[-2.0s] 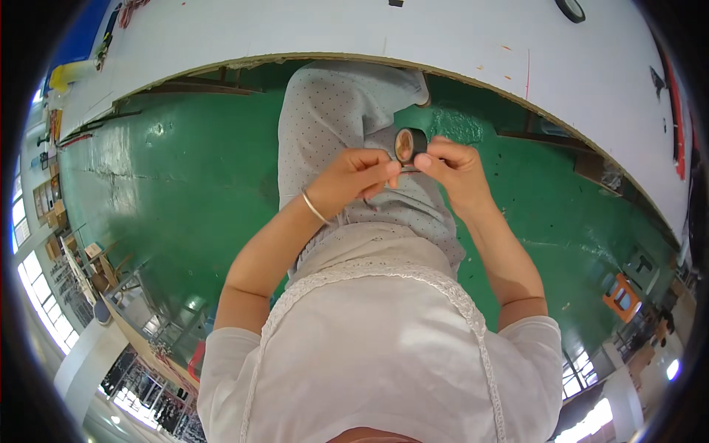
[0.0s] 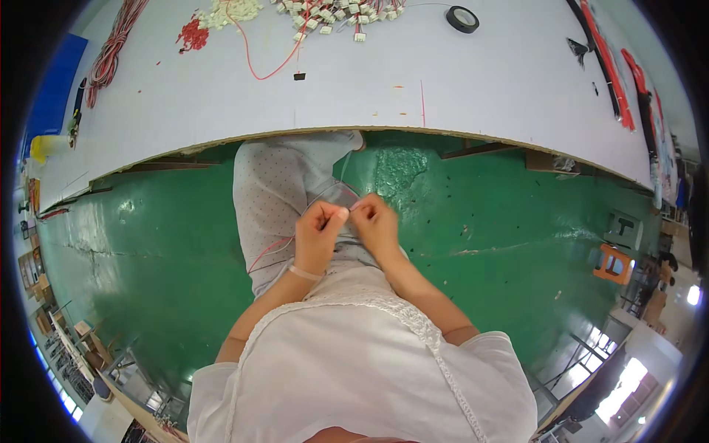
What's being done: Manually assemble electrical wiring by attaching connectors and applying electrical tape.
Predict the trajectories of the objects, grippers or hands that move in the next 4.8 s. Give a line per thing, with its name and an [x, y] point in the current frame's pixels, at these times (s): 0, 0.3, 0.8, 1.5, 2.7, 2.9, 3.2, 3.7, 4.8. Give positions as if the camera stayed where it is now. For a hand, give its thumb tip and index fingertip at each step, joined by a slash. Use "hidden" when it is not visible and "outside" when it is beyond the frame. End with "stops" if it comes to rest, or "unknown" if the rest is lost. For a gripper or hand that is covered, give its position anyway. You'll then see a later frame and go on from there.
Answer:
black tape roll with brown core: hidden [522, 169] [452, 73] stops
red, black and grey wire harness: [349, 208] [285, 156] [229, 197] [160, 269] [253, 266] [269, 247] [301, 234] [314, 204] [314, 204]
left hand: [342, 214]/[338, 218] [286, 171]/[287, 181] [246, 192]/[238, 196] [117, 303]/[115, 294] [241, 277]/[246, 277] [206, 285]/[211, 288] [238, 295]/[243, 299] [239, 261]/[242, 252] [289, 195]/[292, 186]
right hand: [358, 210]/[364, 212] [497, 134]/[497, 126] [439, 81]/[441, 52] [486, 102]/[484, 138] [309, 259]/[319, 258] [350, 237]/[358, 235] [389, 202]/[388, 198] [406, 198]/[397, 187] [363, 37]/[375, 33]

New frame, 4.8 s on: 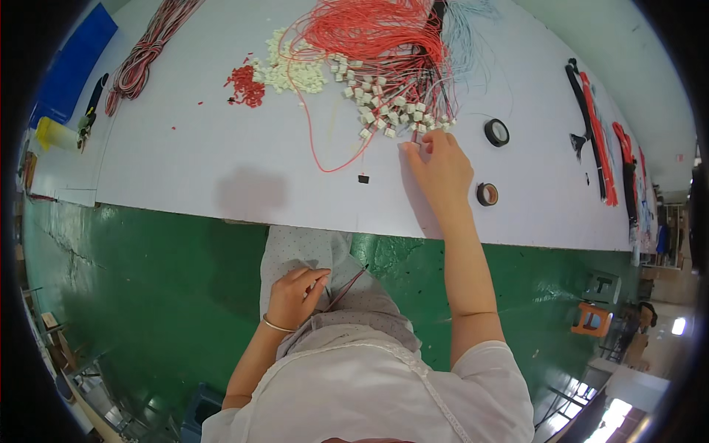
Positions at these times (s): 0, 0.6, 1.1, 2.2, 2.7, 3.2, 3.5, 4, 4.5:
black tape roll with brown core: [487, 195] [487, 195] [487, 195] [482, 195] [394, 270] [375, 258] stops
red, black and grey wire harness with white connector: hidden hidden [417, 136] [390, 192] [383, 200] stops
left hand: [324, 280]/[327, 272] [320, 288]/[323, 281] [321, 281]/[325, 274] [373, 243]/[382, 245] [357, 256]/[368, 255] [354, 259]/[361, 244] [355, 260]/[359, 243] [355, 263]/[360, 244] [362, 257]/[363, 245]
right hand: [415, 145]/[426, 142] [393, 81]/[392, 74] [421, 142]/[436, 143] [489, 210]/[493, 196] [407, 281]/[401, 265] [385, 267]/[381, 252] stops

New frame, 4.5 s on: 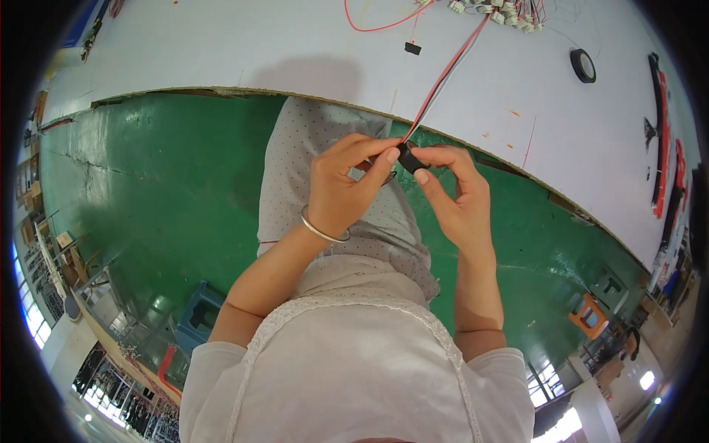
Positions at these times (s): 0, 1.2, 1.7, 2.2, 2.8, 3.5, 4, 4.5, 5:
black tape roll with brown core: [411, 158] [377, 140] [336, 137] [369, 190] [362, 155] [386, 190] [342, 154] [322, 148] [352, 173]
red, black and grey wire harness with white connector: [438, 86] [430, 100] [434, 65] [409, 105] [421, 111] [420, 114] [409, 100] [401, 82] [398, 107]
left hand: [393, 155]/[397, 138] [382, 165]/[373, 157] [355, 165]/[339, 158] [356, 180]/[362, 183] [360, 179]/[370, 181] [360, 187]/[366, 194] [347, 178]/[336, 181] [320, 172]/[324, 174] [342, 185]/[335, 184]
right hand: [418, 173]/[419, 154] [428, 145]/[431, 129] [336, 140]/[339, 119] [379, 197]/[384, 176] [395, 161]/[386, 149] [394, 200]/[393, 177] [377, 171]/[375, 156] [340, 159]/[333, 140] [378, 188]/[373, 168]

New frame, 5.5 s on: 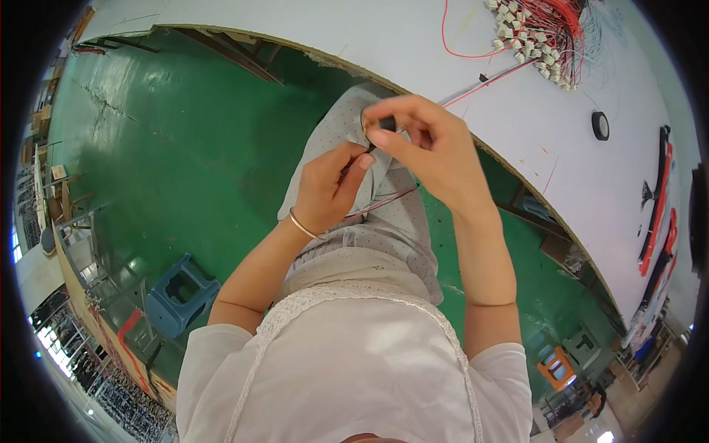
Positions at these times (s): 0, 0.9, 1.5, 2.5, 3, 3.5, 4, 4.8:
black tape roll with brown core: [379, 124] [377, 148] [408, 177] [419, 175] [380, 146] [393, 156] [400, 167] [392, 139]
red, black and grey wire harness with white connector: [460, 96] [452, 116] [450, 118] [460, 119] [455, 108] [460, 107] [464, 114] [471, 95]
left hand: [370, 162]/[369, 158] [377, 171]/[369, 171] [379, 169]/[381, 181] [379, 179]/[385, 186] [381, 171]/[369, 168] [372, 166]/[372, 173] [383, 172]/[377, 174] [374, 169]/[372, 163]
right hand: [380, 140]/[378, 118] [417, 160]/[418, 142] [418, 190]/[418, 165] [420, 185]/[421, 167] [419, 185]/[418, 169] [402, 177]/[401, 153] [423, 180]/[417, 166] [405, 152]/[395, 128]

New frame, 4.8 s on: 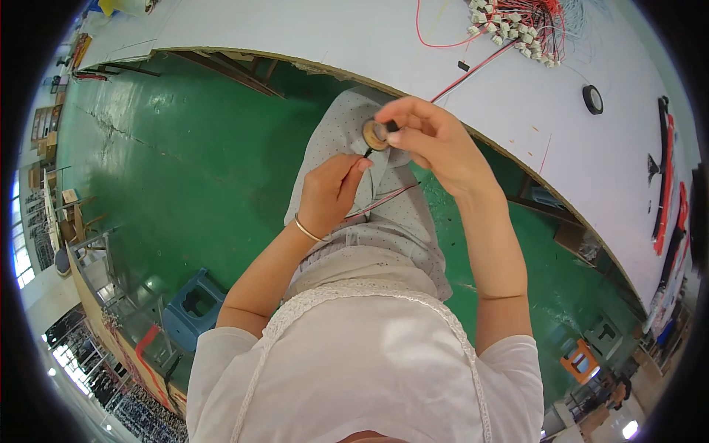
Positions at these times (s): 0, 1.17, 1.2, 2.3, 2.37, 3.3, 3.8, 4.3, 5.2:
black tape roll with brown core: [379, 134] [405, 168] [409, 170] [407, 179] [408, 178] [412, 170] [385, 149] [396, 156] [411, 184]
red, black and grey wire harness with white connector: [454, 84] [447, 103] [449, 104] [449, 108] [450, 107] [449, 105] [446, 101] [452, 94] [451, 111]
left hand: [368, 166]/[367, 161] [370, 163]/[377, 171] [373, 165]/[381, 175] [374, 171]/[382, 183] [379, 174]/[385, 184] [371, 168]/[382, 179] [379, 165]/[371, 161] [371, 165]/[374, 166] [392, 173]/[383, 179]
right hand: [393, 145]/[382, 123] [416, 172]/[406, 150] [416, 177]/[410, 153] [416, 190]/[410, 165] [416, 193]/[410, 169] [414, 177]/[410, 156] [408, 154]/[404, 136] [404, 158]/[399, 140] [396, 175]/[405, 176]

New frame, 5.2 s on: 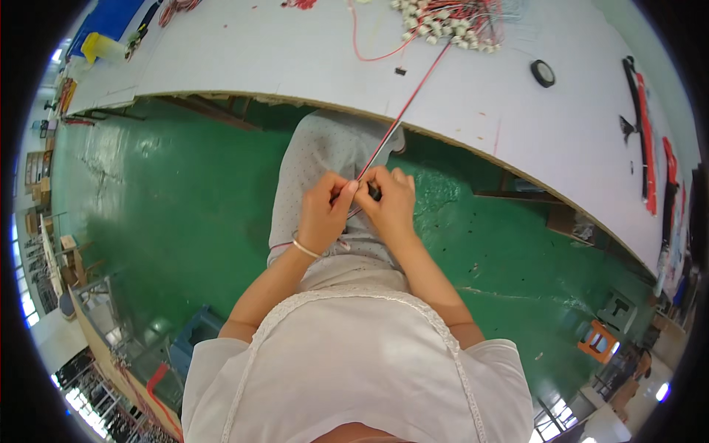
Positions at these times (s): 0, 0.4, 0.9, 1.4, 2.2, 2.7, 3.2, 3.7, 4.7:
black tape roll with brown core: [374, 192] [526, 147] [528, 110] stops
red, black and grey wire harness with white connector: [399, 117] [379, 130] [396, 125] [453, 186] [453, 159] [474, 148] [383, 111] [392, 177] [378, 175]
left hand: [354, 184]/[347, 191] [327, 189]/[318, 197] [321, 231]/[315, 234] [328, 89]/[328, 82] [393, 48]/[406, 43] [391, 154]/[400, 138] [249, 304]/[252, 309] [265, 227]/[288, 222] [395, 76]/[405, 85]
right hand: [359, 186]/[368, 185] [516, 134]/[517, 128] [337, 213]/[328, 196] [388, 192]/[392, 193] [375, 144]/[382, 149] [386, 166]/[396, 168] [389, 113]/[361, 113] [356, 256]/[349, 264] [429, 227]/[411, 214]

